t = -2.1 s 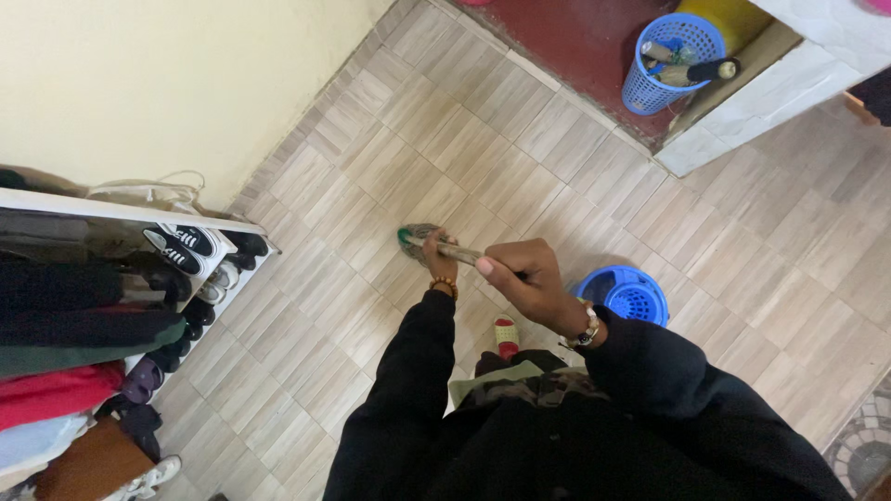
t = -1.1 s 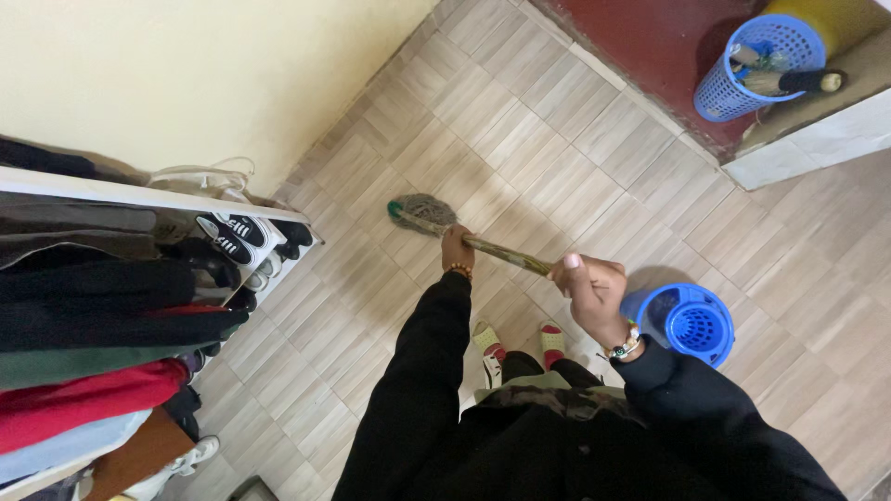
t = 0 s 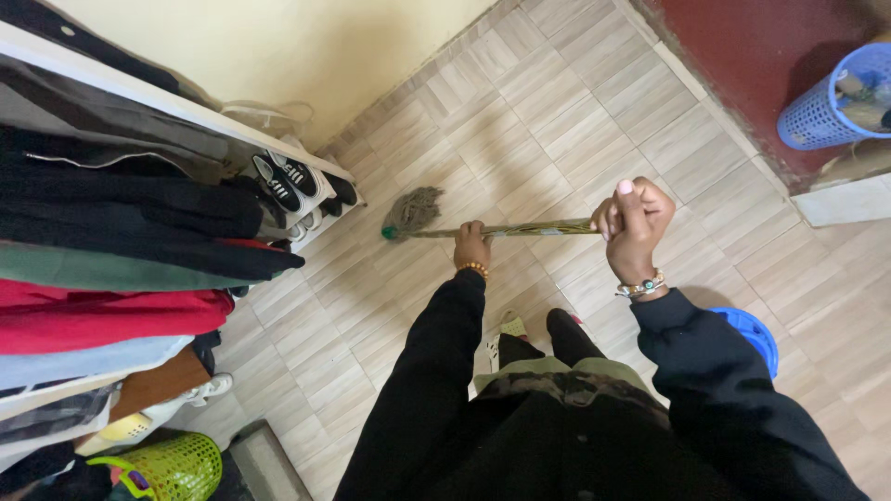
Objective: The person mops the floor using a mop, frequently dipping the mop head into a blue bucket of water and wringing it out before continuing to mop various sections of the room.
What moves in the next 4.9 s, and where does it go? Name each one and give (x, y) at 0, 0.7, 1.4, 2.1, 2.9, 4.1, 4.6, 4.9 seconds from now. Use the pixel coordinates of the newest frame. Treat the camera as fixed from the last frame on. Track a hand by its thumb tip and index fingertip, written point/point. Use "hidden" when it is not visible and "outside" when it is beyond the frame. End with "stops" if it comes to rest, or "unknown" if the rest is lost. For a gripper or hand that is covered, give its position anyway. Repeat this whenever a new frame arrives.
string mop with wooden handle: (491, 231) (513, 180) (535, 125) (573, 67) (622, 94) (489, 125) (469, 106) (466, 75)
left hand: (493, 235)/(484, 222) (515, 182)/(482, 184) (549, 126)/(496, 136) (577, 61)/(540, 67) (624, 115)/(613, 98) (502, 140)/(491, 130) (487, 120)/(472, 109) (479, 90)/(461, 83)
right hand: (627, 182)/(625, 214) (598, 56)/(595, 86) (608, 55)/(636, 78) (640, 31)/(666, 57) outside/(787, 34) (635, 59)/(618, 90) (595, 5)/(586, 45) outside

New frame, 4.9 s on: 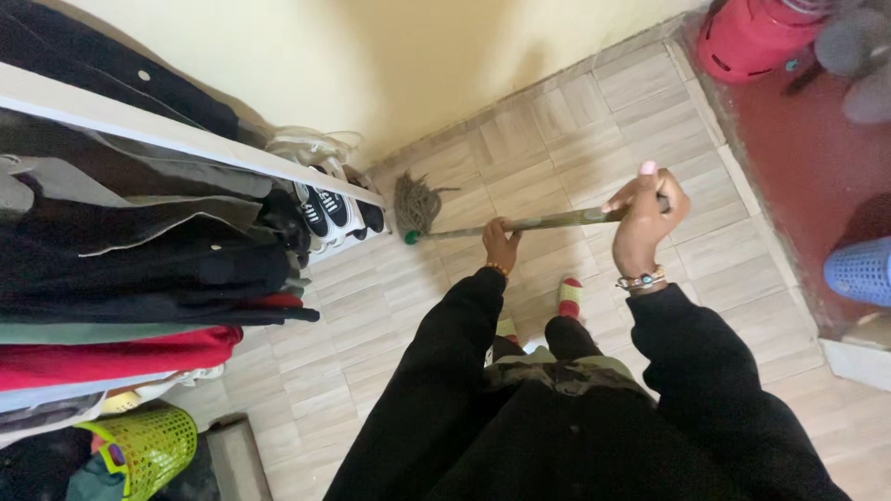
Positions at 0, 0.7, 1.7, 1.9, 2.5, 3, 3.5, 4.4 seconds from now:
string mop with wooden handle: (515, 225) (533, 154) (600, 124) (620, 119) (660, 145) (621, 179) (570, 185) (525, 192)
left hand: (527, 220)/(509, 206) (537, 152)/(500, 151) (614, 122)/(581, 109) (634, 123)/(607, 102) (668, 154)/(657, 144) (626, 188)/(617, 181) (573, 196)/(567, 187) (528, 201)/(520, 191)
right hand: (650, 165)/(635, 201) (583, 83)/(617, 101) (639, 123)/(665, 136) (662, 106)/(686, 127) (772, 83)/(766, 122) (754, 175)/(732, 185) (697, 185)/(674, 189) (631, 180)/(619, 186)

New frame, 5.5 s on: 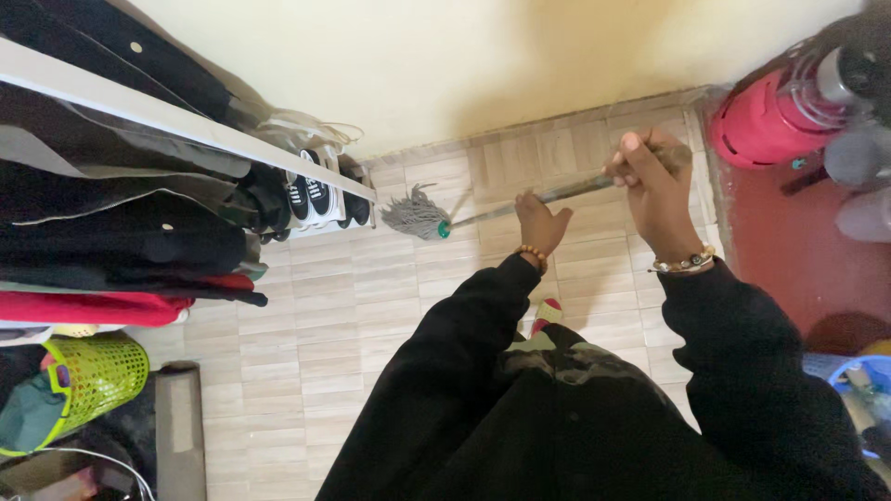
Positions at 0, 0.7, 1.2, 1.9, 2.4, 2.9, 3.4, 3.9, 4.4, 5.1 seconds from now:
string mop with wooden handle: (543, 198) (566, 191) (597, 178) (607, 215) (580, 249) (530, 252) (513, 244) (520, 226) (533, 211) (550, 201)
left hand: (572, 207)/(528, 185) (603, 198)/(551, 174) (635, 198)/(598, 162) (624, 216)/(614, 211) (594, 249)/(580, 247) (543, 252)/(533, 248) (526, 240)/(521, 238) (525, 217)/(517, 216) (561, 216)/(525, 196) (595, 204)/(575, 186)
right hand: (630, 138)/(626, 158) (604, 195)/(624, 209) (615, 213)/(638, 217) (667, 189)/(659, 218) (677, 255)/(660, 278) (610, 260)/(593, 272) (588, 233)/(569, 256) (583, 187)/(578, 213) (585, 170)/(593, 185) (577, 246)/(590, 228)

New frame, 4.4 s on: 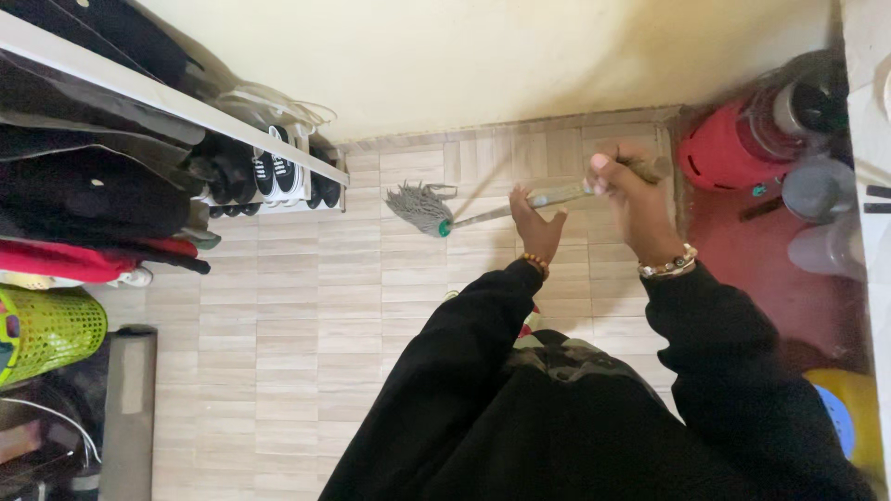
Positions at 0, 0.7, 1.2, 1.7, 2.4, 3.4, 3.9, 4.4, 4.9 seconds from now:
string mop with wooden handle: (537, 200) (557, 190) (608, 181) (645, 214) (606, 274) (512, 258) (498, 244) (526, 231) (565, 208)
left hand: (563, 208)/(528, 185) (599, 197)/(580, 177) (634, 235)/(638, 222) (653, 220)/(647, 203) (617, 273)/(605, 266) (521, 253)/(515, 247) (513, 247)/(501, 238) (547, 237)/(525, 221) (603, 231)/(540, 201)
right hand: (598, 159)/(605, 175) (585, 236)/(601, 218) (617, 245)/(641, 246) (706, 210)/(701, 234) (750, 303)/(727, 316) (612, 258)/(601, 271) (600, 228)/(589, 241) (624, 178)/(624, 197) (660, 157)/(676, 173)

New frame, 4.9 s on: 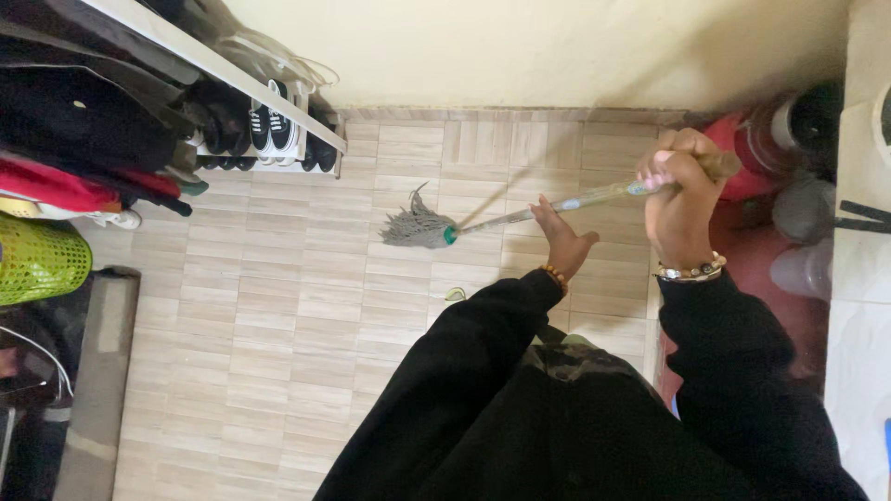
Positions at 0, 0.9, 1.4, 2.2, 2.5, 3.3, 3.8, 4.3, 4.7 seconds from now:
string mop with wooden handle: (564, 205) (645, 160) (707, 162) (741, 187) (723, 231) (611, 306) (556, 305) (527, 290) (531, 283)
left hand: (597, 233)/(539, 197) (677, 200)/(615, 156) (731, 208)/(675, 151) (729, 231)/(739, 178) (704, 250)/(722, 227) (614, 314)/(611, 302) (561, 310)/(564, 296) (536, 298)/(542, 278) (535, 290)/(537, 268)
right hand: (665, 158)/(679, 176) (725, 152)/(749, 168) (785, 167)/(810, 187) (806, 183)/(816, 209) (856, 223)/(821, 253) (761, 379)/(737, 397) (669, 398)/(649, 386) (620, 341)/(603, 356) (630, 321)/(615, 337)

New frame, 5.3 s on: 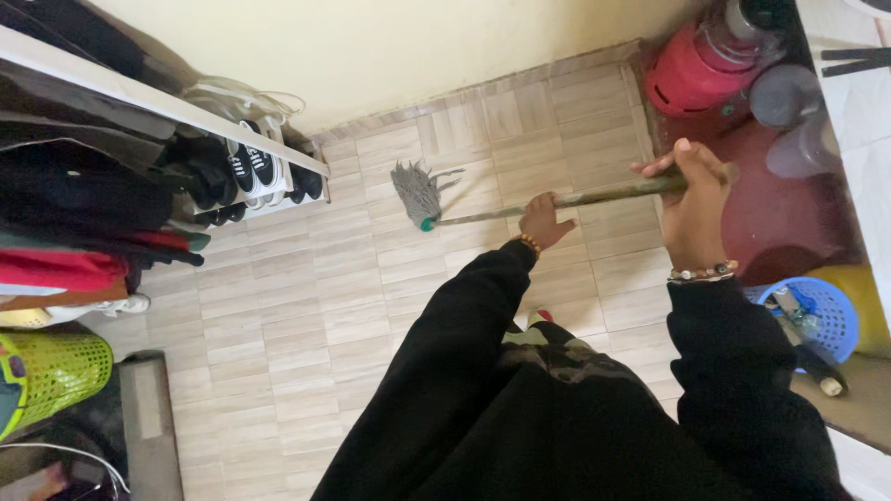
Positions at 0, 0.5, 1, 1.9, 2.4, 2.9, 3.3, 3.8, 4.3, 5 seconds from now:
string mop with wooden handle: (560, 202) (576, 204) (609, 203) (654, 264) (618, 320) (563, 324) (508, 316) (473, 298) (473, 287) (524, 279)
left hand: (578, 222)/(556, 193) (612, 228)/(568, 180) (645, 230)/(599, 179) (647, 267)/(644, 255) (619, 319)/(616, 308) (561, 320)/(561, 311) (511, 311)/(512, 300) (479, 305)/(477, 281) (492, 303)/(473, 265) (564, 302)/(510, 253)
right hand: (684, 145)/(674, 161) (720, 150)/(722, 170) (830, 203)/(738, 225) (876, 279)/(820, 280) (871, 395)/(820, 382) (767, 398)/(740, 390) (669, 364)/(647, 365) (606, 304)/(594, 316) (596, 249)/(571, 272) (677, 241)/(655, 293)

